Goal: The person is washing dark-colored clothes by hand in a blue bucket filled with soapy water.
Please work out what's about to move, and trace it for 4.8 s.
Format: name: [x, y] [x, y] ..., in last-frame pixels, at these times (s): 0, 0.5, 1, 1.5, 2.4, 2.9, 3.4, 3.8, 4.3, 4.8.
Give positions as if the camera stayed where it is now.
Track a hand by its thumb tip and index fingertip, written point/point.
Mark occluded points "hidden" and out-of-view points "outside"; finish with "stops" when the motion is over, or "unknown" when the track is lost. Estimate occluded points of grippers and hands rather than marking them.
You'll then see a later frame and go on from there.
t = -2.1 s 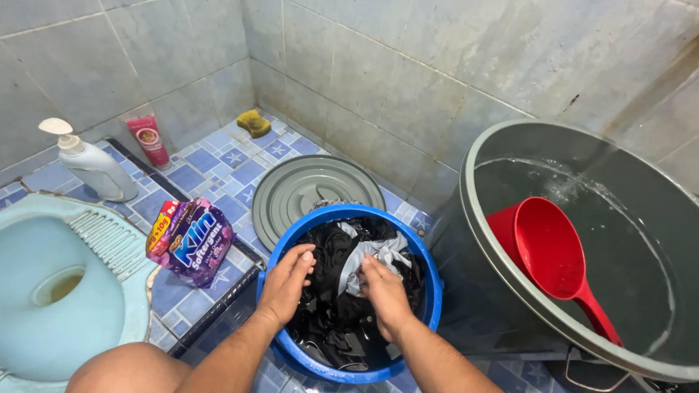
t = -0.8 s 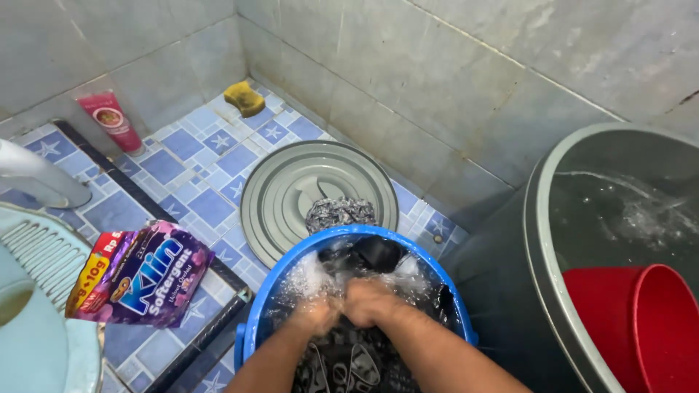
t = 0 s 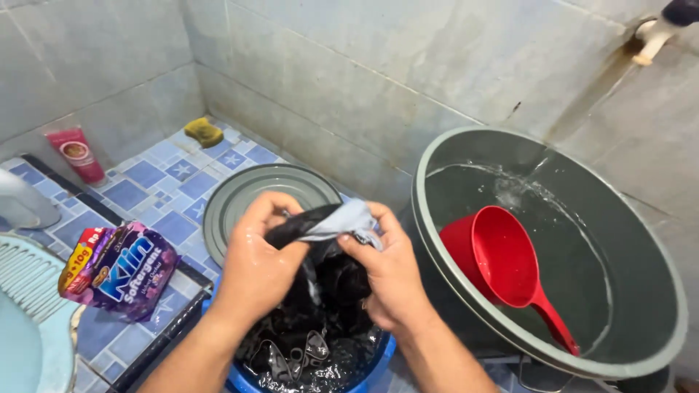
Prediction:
wet black and light grey clothes: [325, 246] [306, 271] [303, 286] [303, 277] [308, 289] [294, 277] [305, 270] [292, 277] [319, 288] [306, 282]
left hand: [306, 239]/[298, 218] [305, 309]/[286, 270] [289, 301]/[286, 288] [285, 285]/[279, 289] [272, 269]/[274, 274] [274, 278]/[263, 283] [278, 292]/[287, 290] [262, 279]/[278, 289] [307, 296]/[312, 312] [285, 297]/[308, 299]
right hand: [341, 238]/[349, 210] [316, 298]/[308, 265] [310, 277]/[307, 267] [325, 248]/[313, 260] [294, 295]/[298, 310] [302, 299]/[300, 272] [277, 284]/[284, 276] [304, 258]/[299, 272] [330, 256]/[340, 262] [316, 272]/[328, 294]

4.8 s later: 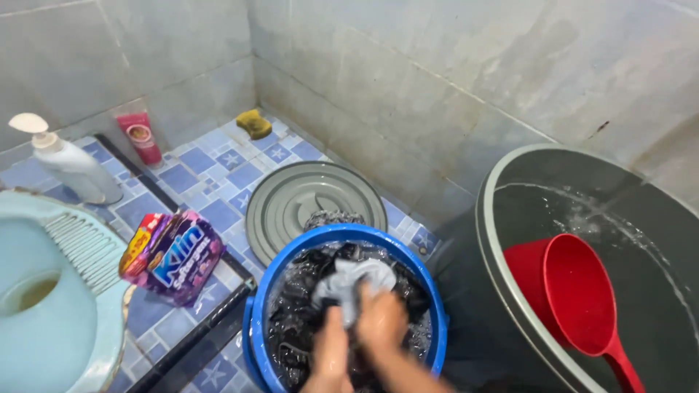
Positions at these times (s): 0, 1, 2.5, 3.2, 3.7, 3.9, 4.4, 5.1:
wet black and light grey clothes: [349, 293] [344, 296] [341, 307] [352, 324] [336, 299] [335, 290] [346, 302] [349, 306]
left hand: [327, 306]/[349, 310] [349, 353]/[335, 286] [343, 314]/[348, 314] [357, 314]/[335, 301] [332, 295]/[314, 268] [327, 282]/[311, 271] [332, 301]/[325, 289] [343, 295]/[360, 296]
right hand: [361, 284]/[371, 308] [373, 307]/[386, 278] [344, 348]/[344, 368] [385, 330]/[375, 321] [341, 314]/[347, 281] [353, 307]/[343, 284] [378, 295]/[360, 288] [363, 284]/[359, 294]

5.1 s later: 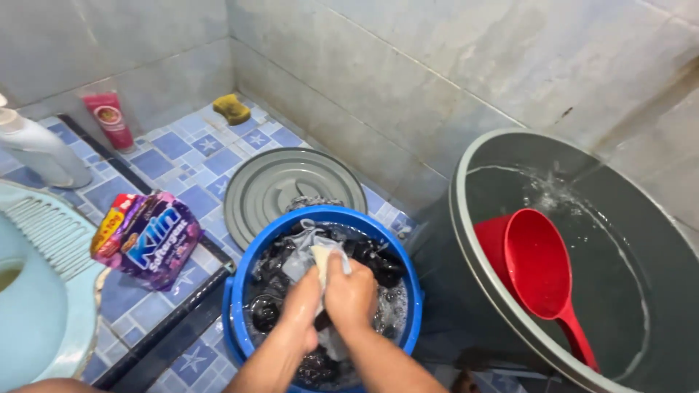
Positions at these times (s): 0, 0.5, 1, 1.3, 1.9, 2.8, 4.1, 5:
wet black and light grey clothes: [322, 275] [322, 279] [344, 274] [327, 265] [308, 263] [330, 274] [332, 259] [304, 272]
left hand: [317, 266]/[334, 267] [323, 273]/[336, 273] [330, 233]/[351, 225] [311, 256]/[265, 215] [307, 285]/[287, 257] [311, 260]/[327, 267] [308, 232]/[283, 219] [276, 281]/[276, 264]
right hand: [335, 251]/[332, 262] [343, 256]/[345, 278] [349, 253]/[327, 261] [353, 239]/[350, 237] [325, 263]/[325, 248] [346, 241]/[345, 260] [372, 207]/[364, 211] [312, 262]/[311, 256]

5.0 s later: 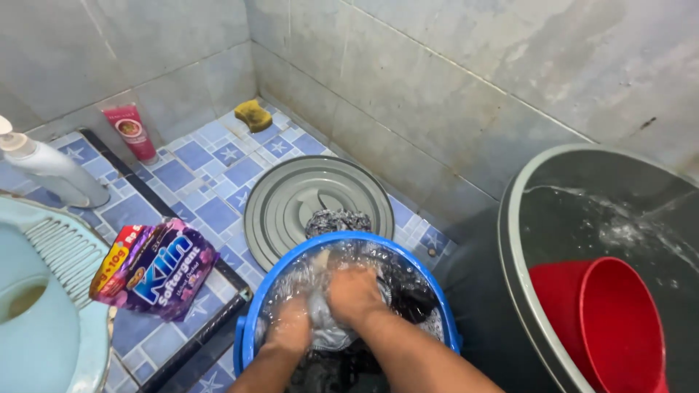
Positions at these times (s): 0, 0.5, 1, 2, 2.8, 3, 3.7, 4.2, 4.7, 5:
wet black and light grey clothes: [330, 300] [333, 297] [325, 351] [379, 354] [352, 298] [342, 287] [338, 299] [358, 327] [329, 343] [381, 343]
left hand: [300, 307]/[300, 287] [302, 302]/[281, 280] [290, 306]/[351, 314] [392, 350]/[406, 337] [351, 331]/[324, 277] [337, 305]/[322, 279] [312, 312]/[293, 284] [331, 307]/[351, 322] [309, 326]/[300, 311] [419, 351]/[406, 341]
right hand: [339, 295]/[338, 286] [380, 237]/[368, 249] [270, 385]/[314, 369] [388, 300]/[370, 304] [347, 319]/[356, 296] [336, 294]/[344, 280] [366, 265]/[357, 272] [372, 323]/[371, 341] [309, 388]/[342, 342] [383, 289]/[371, 298]

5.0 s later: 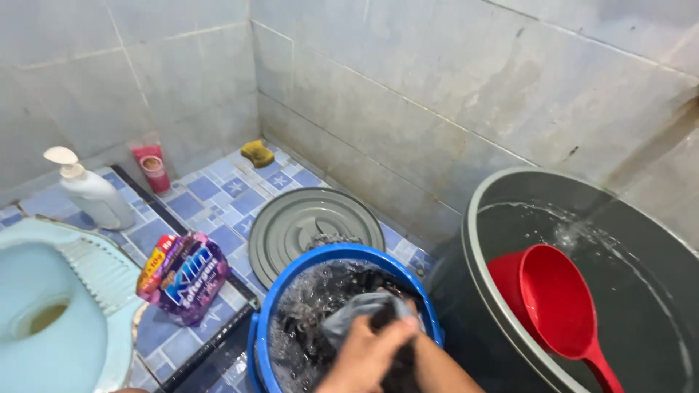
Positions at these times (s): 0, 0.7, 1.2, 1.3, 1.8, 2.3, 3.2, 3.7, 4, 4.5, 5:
wet black and light grey clothes: [369, 322] [344, 298] [353, 299] [352, 299] [347, 291] [348, 293] [355, 301] [353, 297] [367, 316] [355, 299] [345, 296]
left hand: [398, 316]/[389, 312] [302, 265]/[292, 250] [328, 343]/[322, 288] [331, 344]/[322, 288] [316, 339]/[318, 299] [338, 343]/[335, 326] [338, 308]/[359, 324] [322, 279]/[348, 301] [370, 289]/[382, 304] [338, 301]/[329, 288] [322, 290]/[304, 287]
right hand: [371, 282]/[361, 293] [389, 291]/[392, 272] [342, 318]/[340, 284] [342, 313]/[340, 282] [338, 297]/[341, 288] [355, 265]/[356, 271] [334, 303]/[349, 313] [334, 311]/[340, 339] [376, 276]/[370, 284] [382, 273]/[370, 274] [329, 321]/[363, 272]

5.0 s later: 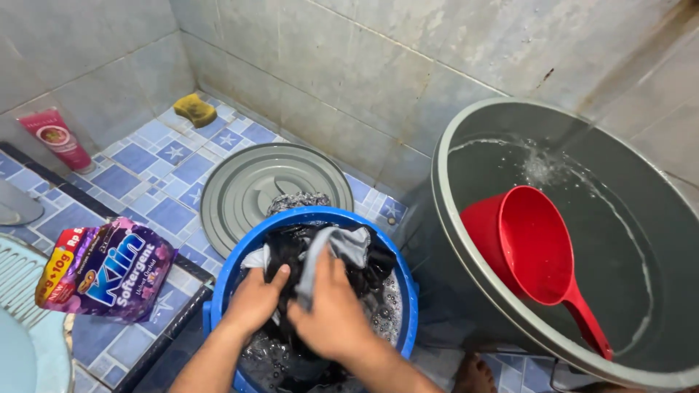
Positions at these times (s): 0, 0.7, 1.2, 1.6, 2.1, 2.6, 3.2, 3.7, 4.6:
wet black and light grey clothes: [311, 271] [309, 258] [299, 298] [311, 303] [331, 303] [307, 286] [301, 273] [298, 273] [333, 309]
left hand: [284, 266]/[267, 264] [286, 280]/[271, 273] [273, 254]/[315, 264] [307, 278]/[326, 285] [325, 284]/[345, 297] [292, 284]/[294, 264] [297, 280]/[282, 271] [283, 291]/[288, 282] [339, 295]/[346, 302]
right hand: [293, 304]/[327, 243] [294, 281]/[303, 264] [324, 281]/[304, 281] [323, 263]/[330, 260] [343, 249]/[346, 267] [334, 252]/[323, 266] [306, 281]/[309, 258] [309, 282]/[306, 264] [349, 296]/[345, 297]

